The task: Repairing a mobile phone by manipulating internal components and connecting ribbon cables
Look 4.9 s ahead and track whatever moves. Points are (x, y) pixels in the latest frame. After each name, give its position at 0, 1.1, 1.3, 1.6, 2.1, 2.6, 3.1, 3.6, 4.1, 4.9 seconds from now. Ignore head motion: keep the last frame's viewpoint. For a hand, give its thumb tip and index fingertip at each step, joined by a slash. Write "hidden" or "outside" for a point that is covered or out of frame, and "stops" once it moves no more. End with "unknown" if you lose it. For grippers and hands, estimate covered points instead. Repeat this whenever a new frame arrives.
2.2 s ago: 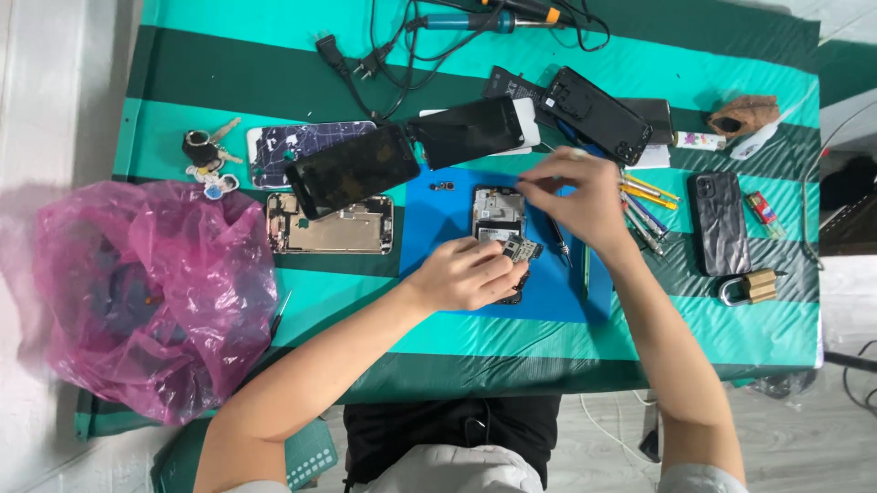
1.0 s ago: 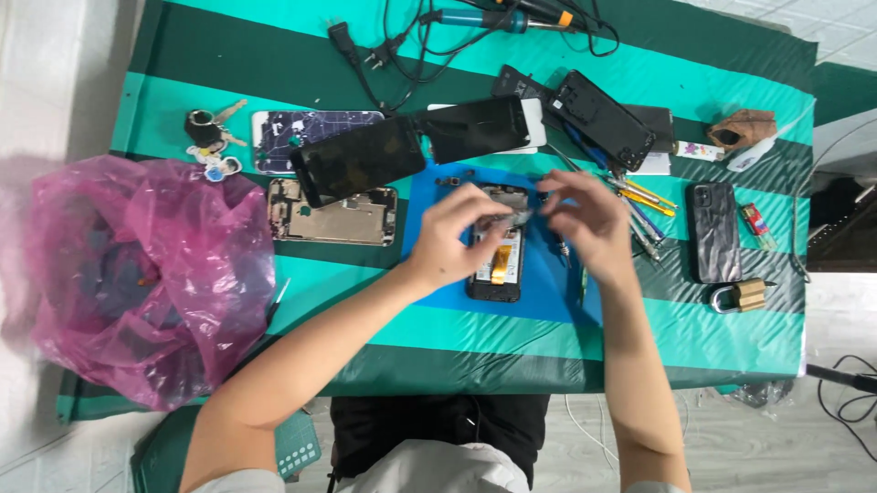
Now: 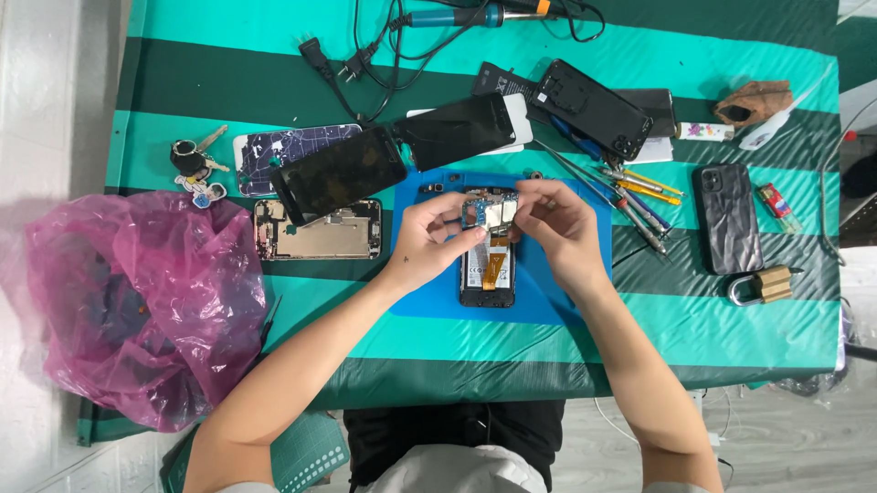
blue motherboard with metal shields: (491, 212) (495, 224) (487, 218) (487, 225) (486, 233) (486, 225) (490, 242) (469, 209) (429, 219) (438, 228)
left hand: (490, 232)/(489, 201) (488, 235)/(489, 218) (485, 226)/(483, 218) (488, 230)/(483, 228) (488, 234)/(486, 240) (484, 227)/(481, 230) (491, 235)/(496, 242) (459, 212)/(455, 199) (442, 213)/(446, 213) (449, 216)/(427, 201)
right hand: (516, 214)/(517, 189) (510, 235)/(516, 218) (503, 234)/(511, 216) (493, 245)/(503, 209) (493, 243)/(507, 199) (487, 245)/(500, 197) (488, 253)/(502, 198) (492, 244)/(501, 199) (515, 226)/(512, 196) (530, 222)/(522, 209)

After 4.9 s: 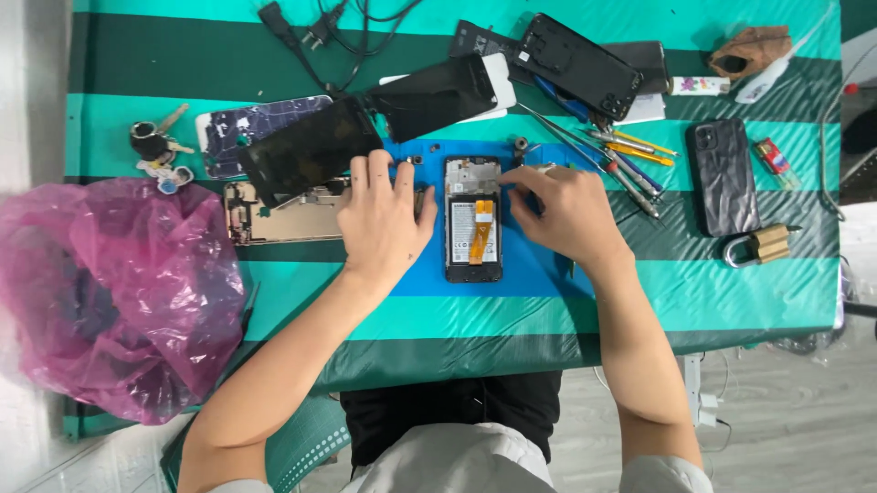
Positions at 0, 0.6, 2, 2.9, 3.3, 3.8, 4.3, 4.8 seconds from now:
phone battery with white label: (471, 231) (471, 231) (474, 235) (470, 227) (474, 216) (467, 196) (625, 81) (618, 72)
left hand: (429, 190)/(405, 175) (462, 199)/(465, 197) (484, 223)/(469, 196) (493, 229)/(468, 198) (475, 212)/(465, 202) (453, 186)/(448, 176) (461, 195)/(463, 179) (463, 200)/(468, 183)
right hand: (515, 192)/(506, 179) (500, 198)/(492, 185) (482, 197)/(480, 201) (486, 193)/(485, 205) (500, 187)/(494, 196) (485, 201)/(485, 206) (636, 102)/(668, 79) (621, 89)/(623, 80)

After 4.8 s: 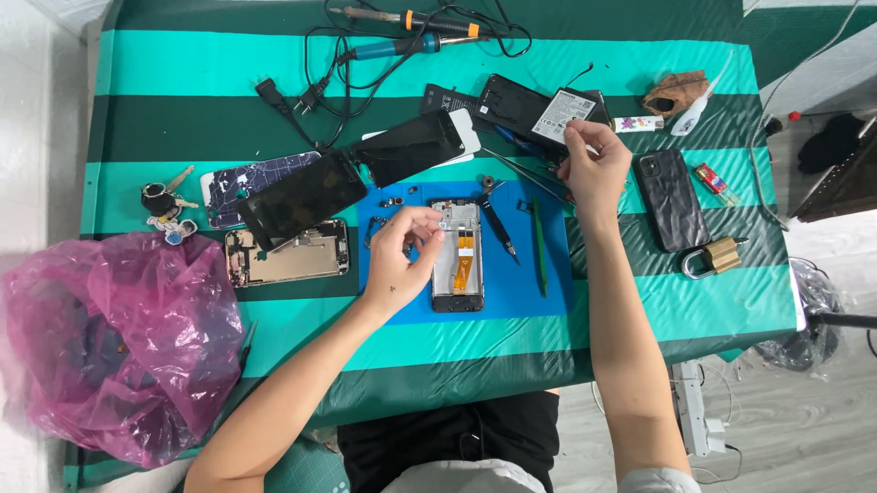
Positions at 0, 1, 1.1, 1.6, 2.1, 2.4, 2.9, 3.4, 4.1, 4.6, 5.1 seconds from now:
orange ribbon cable: (463, 263) (463, 263) (462, 261) (460, 256) (463, 252) (466, 250) (460, 244) stops
black speaker cover: (458, 303) (458, 303) (458, 303) (458, 303) (458, 303) (458, 303) (458, 303) (470, 286) (480, 284) hidden hidden
left hand: (440, 233)/(442, 219) (445, 262)/(452, 257) (453, 268)/(459, 258) (472, 293)/(469, 237) (464, 280)/(465, 223) (462, 275)/(468, 239) (449, 298)/(443, 288) (458, 287)/(448, 293) (480, 290)/(476, 283) (461, 298)/(479, 284) (468, 289)/(481, 286)
right hand: (569, 131)/(570, 125) (581, 135)/(578, 130) (580, 139)/(573, 139) (515, 181)/(510, 185) (510, 193)/(498, 194) (510, 196)/(499, 196) (517, 196)/(505, 196) stops

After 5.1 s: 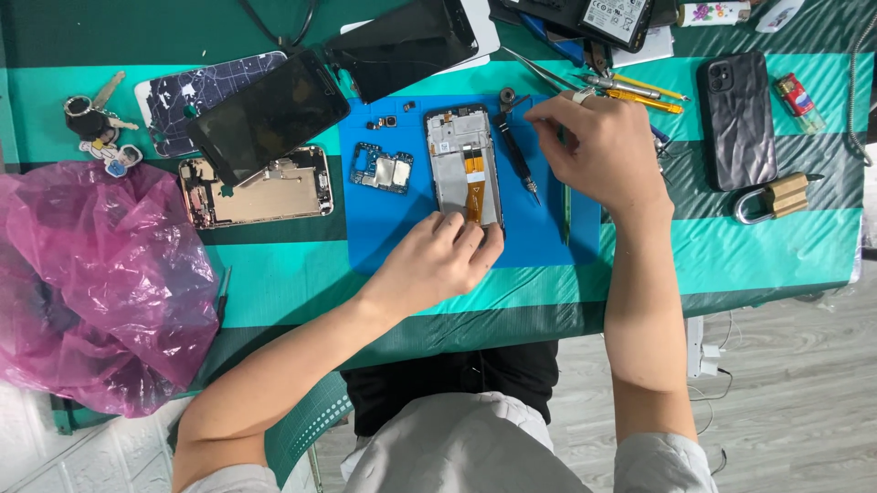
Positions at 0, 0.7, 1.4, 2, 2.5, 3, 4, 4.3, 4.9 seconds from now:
orange ribbon cable: (474, 185) (474, 185) (474, 185) (474, 185) (474, 185) (474, 185) (474, 185) (474, 185) (477, 225)
black speaker cover: hidden hidden hidden hidden (492, 243) (490, 243) (430, 245) hidden hidden
left hand: (476, 234)/(492, 231) (483, 239)/(523, 231) (489, 261)/(510, 224) (489, 262)/(498, 232) (479, 238)/(488, 239) (477, 247)/(477, 257) (446, 248)/(464, 243) (410, 238)/(410, 237) (472, 274)/(462, 226)
right hand: (540, 118)/(530, 117) (540, 119)/(528, 115) (542, 118)/(533, 116) (544, 120)/(533, 117) (552, 122)/(536, 114) (548, 123)/(533, 114) (554, 121)/(537, 113) (510, 147)/(495, 132) (485, 236)/(488, 228)

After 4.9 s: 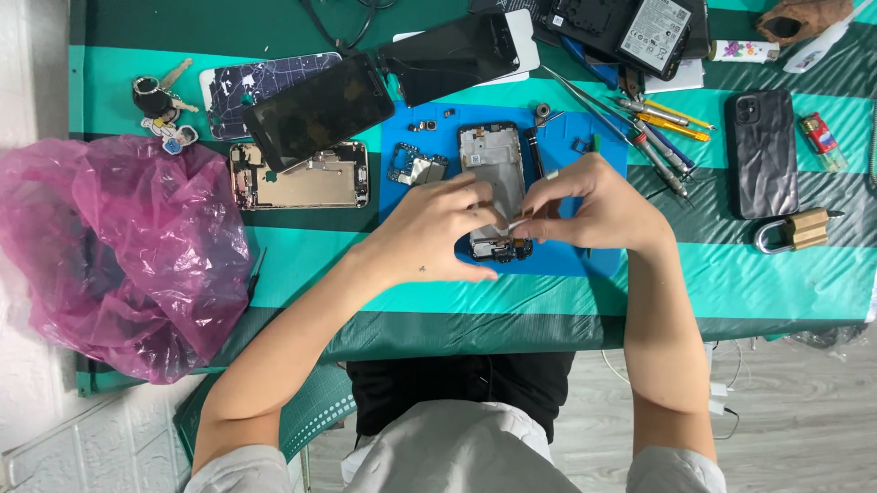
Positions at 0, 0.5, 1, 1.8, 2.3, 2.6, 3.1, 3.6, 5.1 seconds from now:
opened phone chassis: (495, 190) (502, 178) stops
orange ribbon cable: (515, 220) (520, 199) (516, 190) stops
small charging board: (499, 249) (499, 249) (499, 249) (499, 249) (499, 249) (499, 249) (499, 249) (499, 249) (513, 235)
left hand: (498, 274)/(492, 228) (523, 238)/(504, 242) (517, 239)/(498, 251) (516, 244)/(504, 247) (505, 239)/(505, 241) (510, 239)/(500, 242) (505, 237)/(500, 242) (505, 233)/(490, 246) (507, 259)/(495, 257)
right hand: (515, 238)/(519, 231) (518, 195)/(524, 197) (538, 228)/(523, 210) (527, 232)/(527, 224) (537, 228)/(524, 213) (528, 230)/(526, 223) (527, 228)/(537, 223) (533, 220)/(535, 201) (529, 229)/(549, 235)

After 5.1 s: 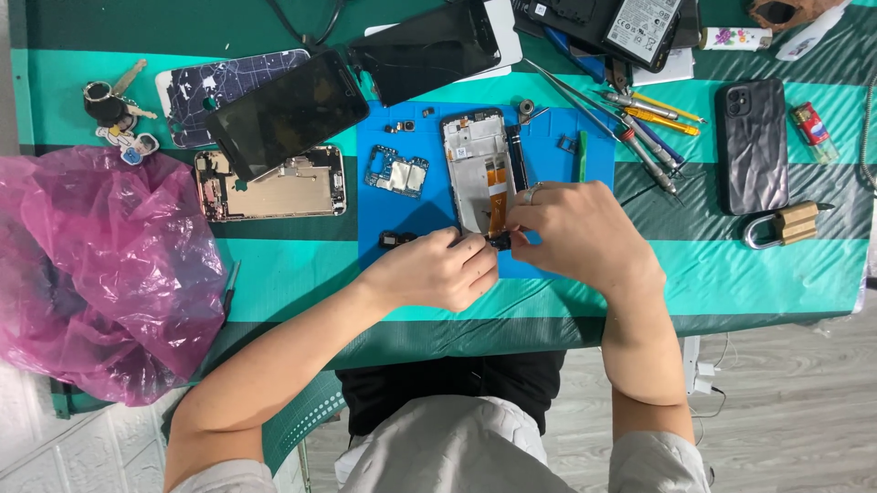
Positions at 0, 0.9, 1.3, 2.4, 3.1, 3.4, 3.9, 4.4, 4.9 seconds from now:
opened phone chassis: (480, 178) (482, 179) (481, 179) (487, 184) (487, 184) (487, 184) (487, 177) (484, 166) (484, 157)
orange ribbon cable: (497, 196) (503, 210) (503, 209) (502, 213) (516, 218) (514, 220) (499, 234) hidden hidden
small charging board: (497, 241) (499, 242) (499, 242) (472, 190) hidden hidden hidden hidden hidden
left hand: (491, 266)/(479, 264) (490, 264)/(476, 265) (487, 261)/(474, 266) (468, 206)/(458, 213) (456, 223)/(459, 212) (466, 219)/(472, 227) (469, 215)/(461, 229) (468, 216)/(467, 224) (466, 215)/(467, 224)
right hand: (514, 232)/(535, 239) (506, 236)/(531, 238) (512, 231)/(533, 235) (518, 234)/(501, 208) (512, 229)/(510, 217) (514, 229)/(516, 225) (515, 233)/(518, 229) (555, 204)/(532, 166) (522, 206)/(509, 122)

